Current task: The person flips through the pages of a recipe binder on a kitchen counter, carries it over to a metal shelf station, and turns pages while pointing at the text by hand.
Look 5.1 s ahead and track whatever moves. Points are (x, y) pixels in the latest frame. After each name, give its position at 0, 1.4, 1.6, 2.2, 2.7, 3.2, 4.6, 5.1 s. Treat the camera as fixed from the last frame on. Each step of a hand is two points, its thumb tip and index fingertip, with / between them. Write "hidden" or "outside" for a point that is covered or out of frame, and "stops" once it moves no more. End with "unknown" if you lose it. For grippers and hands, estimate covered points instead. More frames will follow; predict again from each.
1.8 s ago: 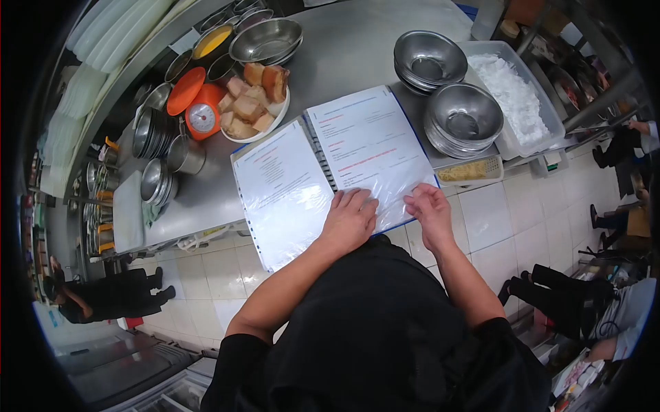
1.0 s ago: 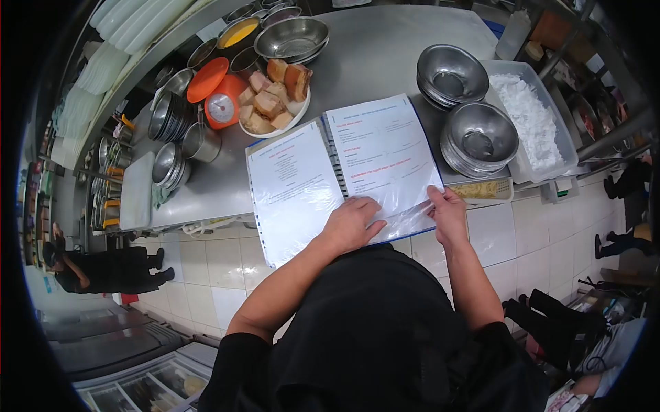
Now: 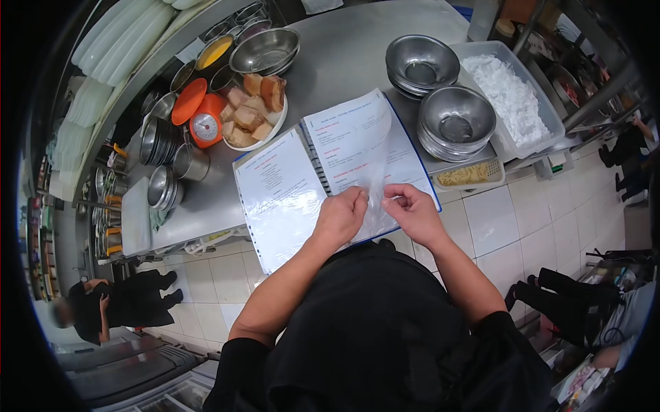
left hand: (364, 197)/(362, 193) (336, 205)/(338, 194) (333, 206)/(327, 187) (343, 206)/(333, 183) (257, 201)/(260, 197) (256, 216)/(257, 217) (255, 214)/(254, 206) (230, 156)/(232, 155)
right hand: (382, 204)/(385, 192) (395, 206)/(394, 212) (409, 194)/(408, 195) (409, 190)/(408, 191) (300, 236)/(295, 214) (317, 196)/(324, 181) (267, 132)/(265, 120) (254, 131)/(253, 130)

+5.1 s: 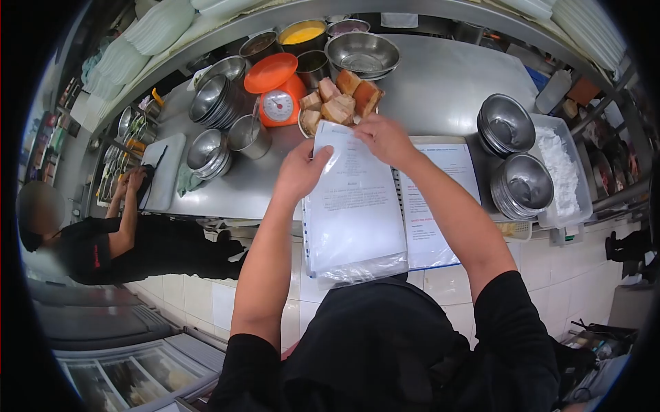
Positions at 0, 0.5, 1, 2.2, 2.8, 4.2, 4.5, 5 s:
left hand: (328, 150)/(323, 149) (323, 162)/(324, 164) (328, 169)/(328, 167) (352, 173)/(343, 164) (352, 167)/(336, 170) (362, 168)/(352, 169) (342, 155)/(335, 156) (328, 148)/(323, 150)
right hand: (358, 134)/(355, 132) (360, 167)/(365, 165) (361, 153)/(360, 151) (363, 171)/(363, 167) (361, 182)/(359, 178) (376, 171)/(374, 168) (356, 156)/(356, 152) (351, 156)/(354, 149)

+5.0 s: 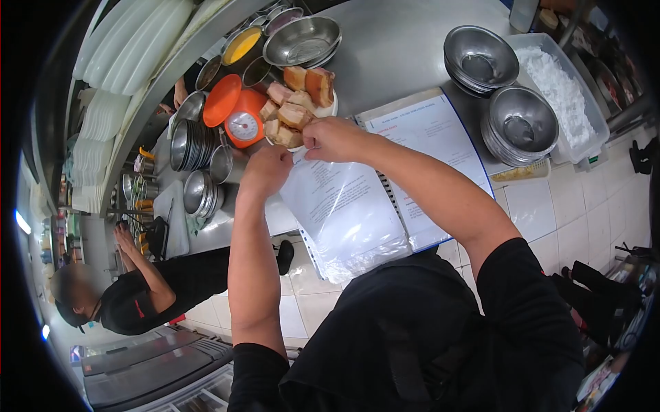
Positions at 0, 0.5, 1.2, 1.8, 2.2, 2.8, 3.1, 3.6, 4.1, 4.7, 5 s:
blue recipe binder with plastic-sleeved pages: (388, 187) (386, 188) (385, 188) (384, 187) (384, 187) (383, 187) (384, 186) (380, 190) (375, 218) (568, 241) (586, 234)
left hand: (287, 158)/(285, 161) (288, 156)/(288, 156) (287, 153)/(284, 156) (284, 153)/(283, 154) (286, 152)/(283, 155) (277, 168)/(267, 164) (300, 231)/(277, 223) (318, 240)/(290, 225) (318, 270)/(320, 255) (472, 261)/(473, 237) (561, 237)/(554, 226)
right hand: (312, 158)/(313, 149) (318, 160)/(316, 153) (319, 143)/(315, 137) (319, 149)/(312, 142) (320, 150)/(313, 142) (320, 157)/(311, 147) (328, 164)/(321, 144) (464, 201)/(480, 183) (459, 212)/(468, 205) (579, 294)/(579, 284) (588, 269)/(587, 264)

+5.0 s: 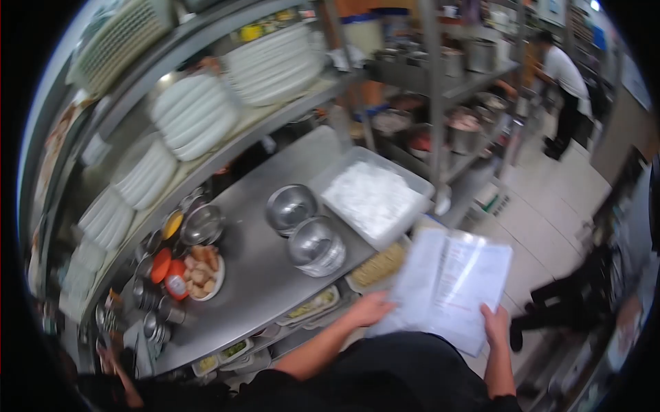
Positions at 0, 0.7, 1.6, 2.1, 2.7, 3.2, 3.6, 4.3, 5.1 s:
blue recipe binder with plastic-sleeved pages: (437, 286) (511, 238) (552, 156) (542, 125) (503, 102) (481, 115) (483, 115) (483, 116) (484, 110)
left hand: (393, 306)/(390, 301) (490, 235)/(485, 232) (538, 155)/(535, 157) (534, 139)/(531, 142) (516, 121)/(514, 124) (510, 126)/(509, 132) (510, 128)/(512, 136) (511, 129)/(515, 136) (512, 122)/(512, 125)
right hand: (483, 307)/(483, 303) (531, 274)/(531, 274) (571, 178)/(569, 182) (561, 126)/(561, 130) (511, 84)/(509, 84) (470, 89)/(465, 89) (478, 110)/(466, 105) (474, 106)/(464, 100) (469, 94)/(460, 91)

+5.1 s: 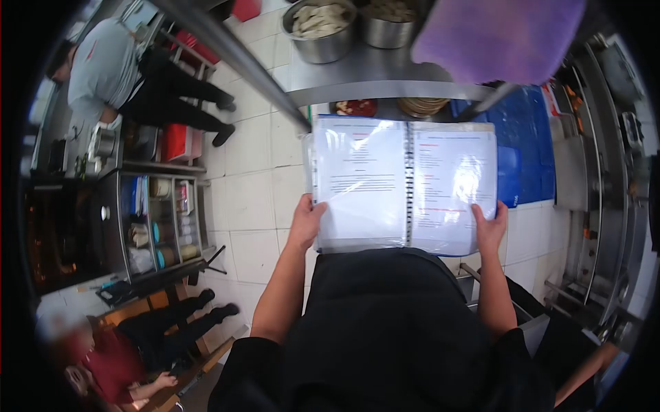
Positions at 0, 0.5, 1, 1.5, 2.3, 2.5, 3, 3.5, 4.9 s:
left hand: (325, 204)/(323, 197) (315, 186)/(318, 188) (323, 189)/(331, 190) (327, 193)/(314, 189) (348, 213)/(321, 190) (346, 211)/(322, 189) (346, 212)/(326, 189) (402, 229)/(405, 199) (355, 225)/(348, 197)
right hand: (475, 206)/(495, 200) (378, 203)/(389, 187) (331, 211)/(349, 190) (432, 194)/(430, 189) (474, 198)/(470, 200) (475, 197)/(471, 199) (471, 198)/(468, 200) (474, 215)/(474, 214) (398, 177)/(403, 157)

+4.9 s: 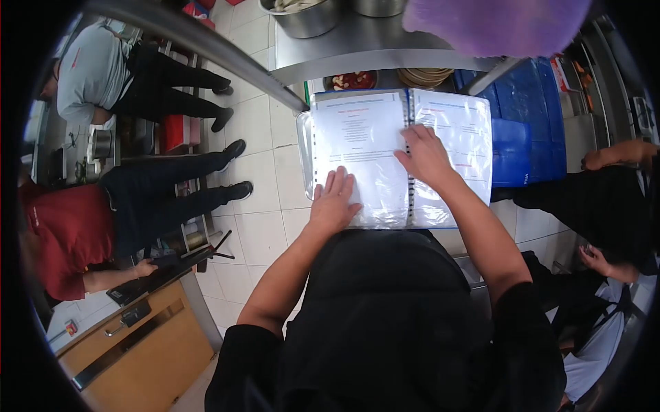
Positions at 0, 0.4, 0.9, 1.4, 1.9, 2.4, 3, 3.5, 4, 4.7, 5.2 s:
left hand: (356, 207)/(347, 176) (342, 209)/(344, 180) unknown
right hand: (400, 154)/(404, 133) (366, 124)/(367, 91) (367, 127)/(365, 98) (363, 121)/(364, 106) (350, 125)/(354, 113) (354, 135)/(356, 148) (357, 147)/(357, 154) (358, 149)/(360, 155) (354, 124)/(354, 113) (354, 117)/(353, 116) (352, 124)/(352, 126)

